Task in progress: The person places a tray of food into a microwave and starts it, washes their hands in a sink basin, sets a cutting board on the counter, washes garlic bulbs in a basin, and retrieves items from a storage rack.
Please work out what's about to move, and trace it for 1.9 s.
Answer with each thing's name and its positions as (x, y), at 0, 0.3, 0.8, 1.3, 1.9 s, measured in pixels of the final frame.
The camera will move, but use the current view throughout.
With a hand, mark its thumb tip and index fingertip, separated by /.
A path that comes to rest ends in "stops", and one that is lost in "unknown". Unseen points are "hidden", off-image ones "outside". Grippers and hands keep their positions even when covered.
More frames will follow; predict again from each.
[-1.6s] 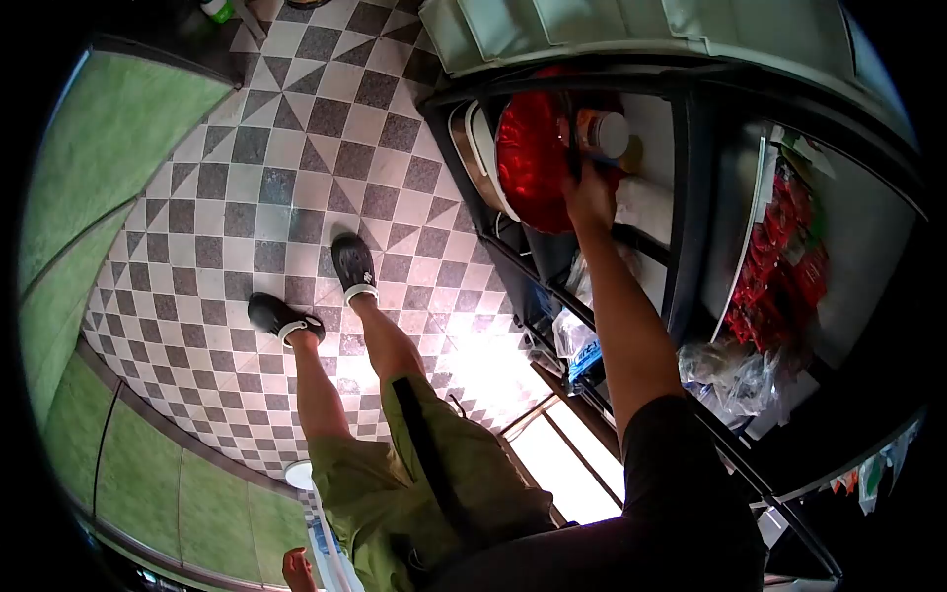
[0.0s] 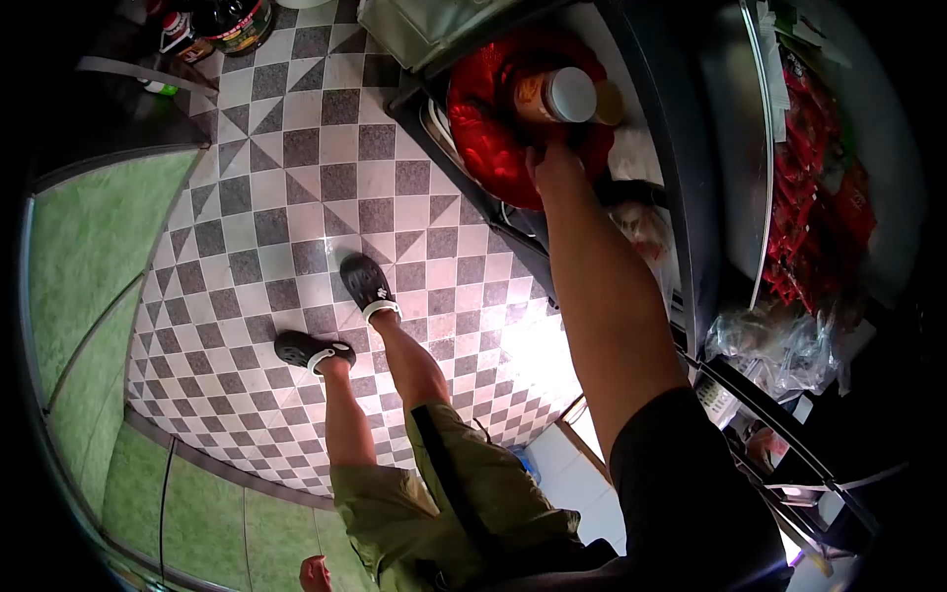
black power cord: hidden (545, 127) (586, 114) (593, 99) (466, 249)
right hand: (545, 144)/(558, 141) (563, 138)/(574, 136) (608, 135)/(602, 133) (634, 129)/(628, 118) (526, 285)/(519, 280)

